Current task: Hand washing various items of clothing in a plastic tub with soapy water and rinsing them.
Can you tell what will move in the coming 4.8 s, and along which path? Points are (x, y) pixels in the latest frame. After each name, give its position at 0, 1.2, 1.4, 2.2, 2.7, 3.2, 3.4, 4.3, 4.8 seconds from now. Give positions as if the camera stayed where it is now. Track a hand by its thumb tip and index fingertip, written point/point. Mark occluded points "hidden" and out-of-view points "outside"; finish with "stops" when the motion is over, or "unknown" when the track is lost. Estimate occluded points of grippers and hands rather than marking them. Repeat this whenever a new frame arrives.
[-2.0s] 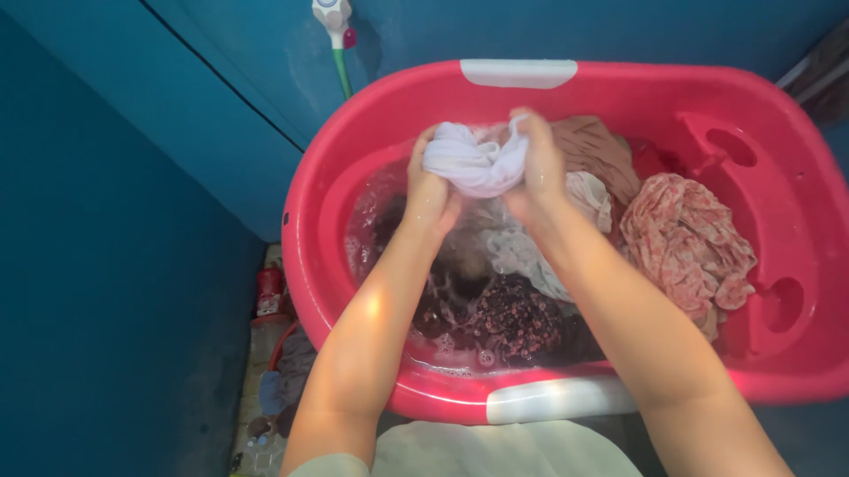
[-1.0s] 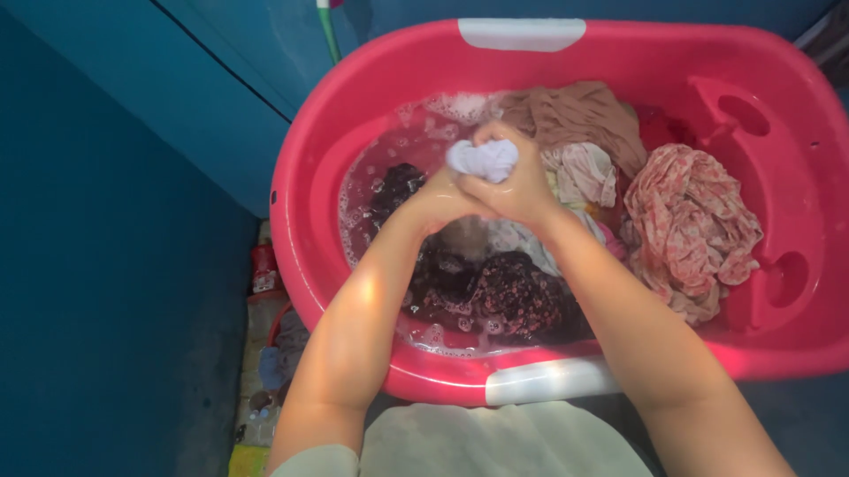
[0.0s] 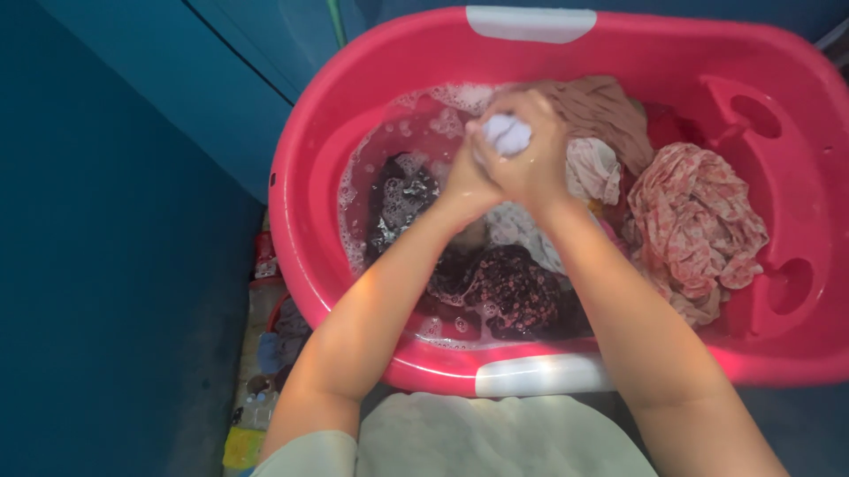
small white garment: (504, 135) (370, 173) (336, 272) outside outside outside outside hidden hidden
grey and white underwear: (524, 232) (524, 232) (524, 232) (524, 232) (524, 232) (524, 232) (524, 232) (465, 157) (447, 227)
left hand: (535, 181)/(517, 126) (420, 218)/(342, 141) (365, 331)/(291, 234) outside outside (408, 334)/(386, 305) (440, 257)/(434, 247) (413, 212)/(416, 185) (430, 233)/(437, 207)
right hand: (475, 132)/(492, 120) (365, 219)/(346, 149) (351, 298)/(316, 230) outside outside (465, 256)/(448, 245) (483, 248)/(460, 234) (501, 137)/(478, 105) (451, 223)/(438, 210)

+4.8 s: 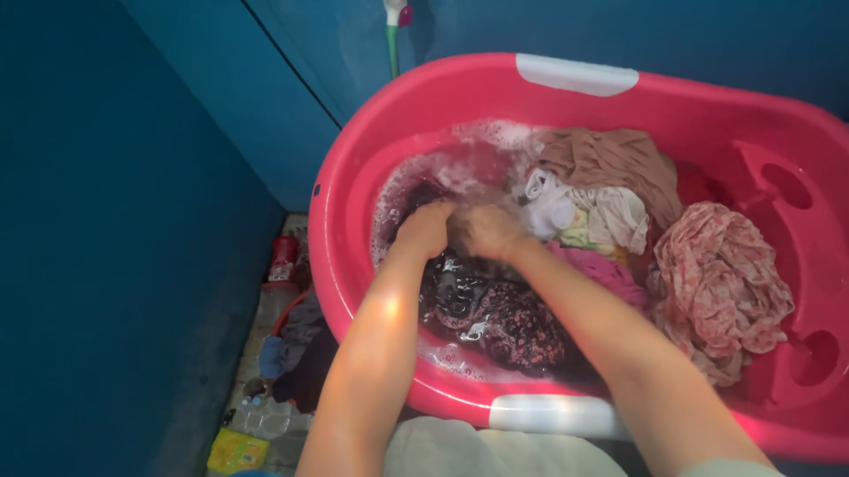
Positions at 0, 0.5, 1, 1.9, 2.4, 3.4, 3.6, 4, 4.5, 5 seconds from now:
grey and white underwear: (458, 225) (477, 180) (465, 216) (466, 245) (476, 199) (451, 192) (457, 214) (461, 193) (494, 211) (501, 203)
left hand: (440, 228)/(452, 205) (439, 174)/(428, 155) (439, 229)/(434, 219) (451, 239)/(445, 235) (445, 197)/(434, 196) (416, 173)/(410, 165) (439, 199)/(435, 197) (427, 162)/(460, 189) (459, 167)/(491, 172) (525, 214)/(509, 178)
right hand: (462, 221)/(452, 207) (525, 167)/(520, 144) (481, 208)/(479, 202) (480, 242)/(477, 229) (513, 160)/(517, 141) (485, 184)/(487, 158) (478, 250)/(460, 233) (480, 183)/(461, 172) (523, 164)/(494, 164) (545, 140)/(517, 170)

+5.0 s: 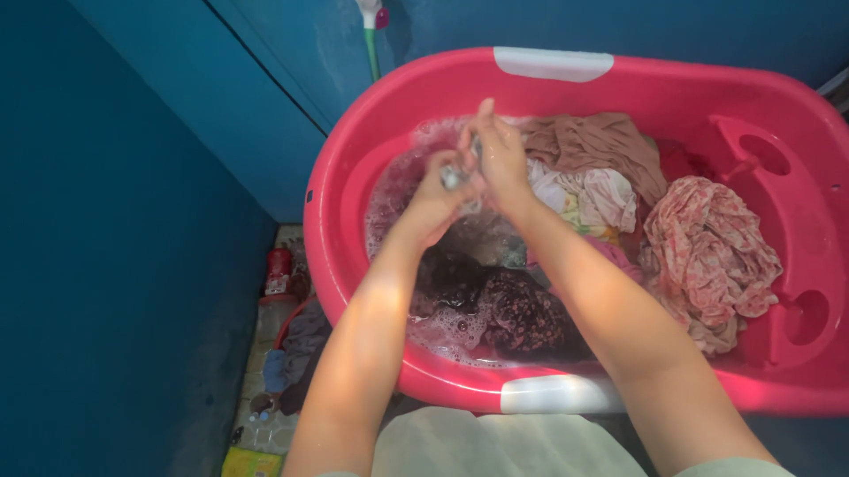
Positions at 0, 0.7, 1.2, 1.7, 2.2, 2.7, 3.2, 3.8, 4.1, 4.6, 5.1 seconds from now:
grey and white underwear: (455, 179) (382, 181) (248, 259) outside outside hidden hidden hidden hidden hidden hidden
bright pink underwear: (606, 261) (606, 261) (606, 261) (606, 261) (606, 261) (606, 261) (606, 261) (546, 267) (508, 211) (418, 205) (450, 208)
left hand: (482, 186)/(463, 154) (423, 191)/(396, 175) (281, 294)/(230, 233) outside outside outside/(238, 456) (431, 278)/(422, 259) (387, 219)/(385, 216) (430, 219)/(423, 205) (399, 237)/(392, 199) (389, 207)/(381, 196)
right hand: (486, 107)/(466, 143) (352, 171)/(371, 184) (286, 260)/(260, 221) outside outside (220, 449)/(191, 424) (461, 243)/(444, 219) (523, 273)/(492, 233) (517, 150)/(513, 141) (434, 241)/(426, 229) (501, 119)/(491, 143)

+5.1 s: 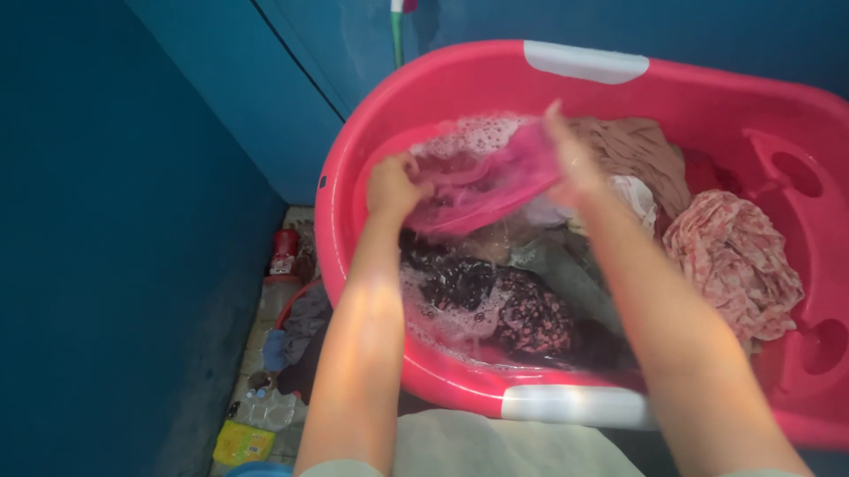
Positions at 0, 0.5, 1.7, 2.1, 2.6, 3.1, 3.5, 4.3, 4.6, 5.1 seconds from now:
bright pink underwear: (488, 186) (486, 192) (476, 218) (489, 206) (512, 187) (470, 228) (514, 170) (473, 202) (459, 207) (458, 227)
left hand: (421, 178)/(415, 165) (414, 187)/(418, 180) (453, 217)/(455, 200) (464, 234)/(469, 220) (459, 148)/(450, 143) (447, 213)/(453, 209) (457, 135)/(453, 143) (447, 155)/(436, 166) (434, 154)/(416, 180) (428, 240)/(426, 233)
right hand: (557, 105)/(538, 132) (519, 173)/(496, 148) (485, 245)/(472, 215) (496, 190)/(493, 185) (543, 135)/(548, 130) (475, 212)/(475, 196) (538, 161)/(560, 91) (505, 137)/(504, 143) (480, 164)/(479, 160) (471, 244)/(459, 226)

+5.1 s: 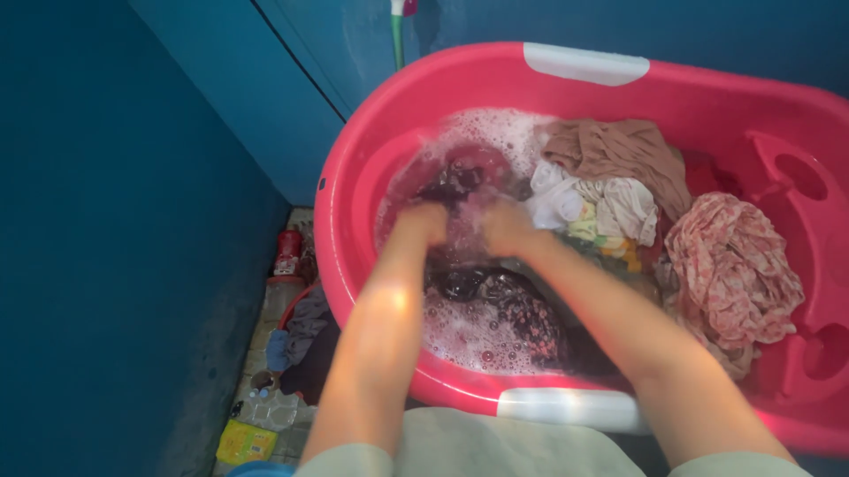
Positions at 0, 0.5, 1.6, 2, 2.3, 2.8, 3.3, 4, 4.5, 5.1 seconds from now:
bright pink underwear: (467, 219) (548, 105) (589, 160) (565, 157) (530, 149) (438, 165) (411, 196) outside outside hidden
left hand: (437, 233)/(435, 227) (522, 19)/(554, 18) (565, 174)/(574, 187) (547, 166)/(559, 184) (544, 206)/(538, 155) (490, 185)/(477, 160) (437, 225)/(400, 166) outside outside (456, 336)/(444, 305)
right hand: (481, 237)/(468, 220) (496, 192)/(525, 115) (572, 144)/(571, 157) (539, 139)/(572, 95) (494, 146)/(496, 166) (415, 152)/(437, 164) (405, 226)/(400, 155) outside outside/(216, 454) (485, 289)/(464, 262)

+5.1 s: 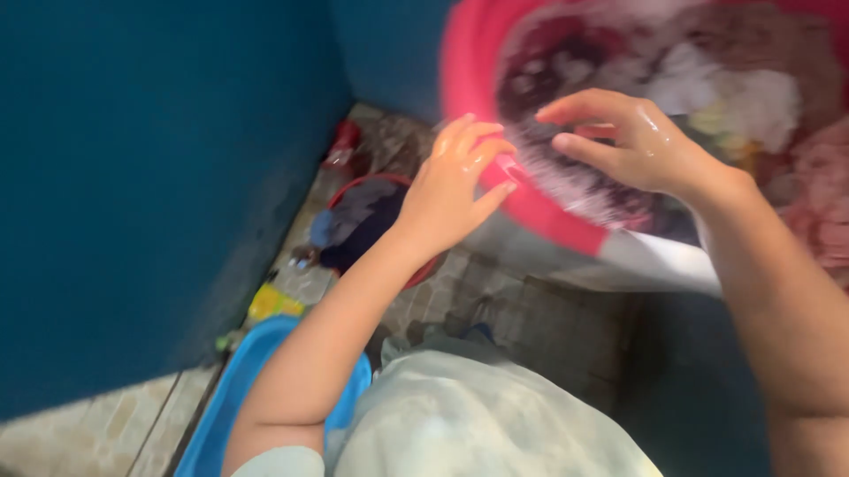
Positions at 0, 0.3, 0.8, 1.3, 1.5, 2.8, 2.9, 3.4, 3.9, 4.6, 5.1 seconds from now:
beige and mauve bra: (548, 131) (548, 131) (592, 87) outside outside (630, 99) (628, 90) (555, 139) (645, 64) (568, 140) outside
left hand: (510, 191)/(508, 156) (548, 126)/(549, 127) (571, 96)/(585, 74) outside outside (588, 75)/(588, 58) (579, 71)/(585, 61) (536, 132)/(544, 120) (599, 41)/(606, 11) (561, 142)/(555, 123) outside
right hand: (559, 145)/(543, 114) (632, 169)/(620, 131) (602, 159)/(589, 146) (605, 101)/(644, 3) (673, 20)/outside (680, 67)/(668, 41) (686, 45)/(675, 32) (561, 162)/(553, 135) (723, 6)/outside (607, 138)/(591, 113) (791, 49)/outside

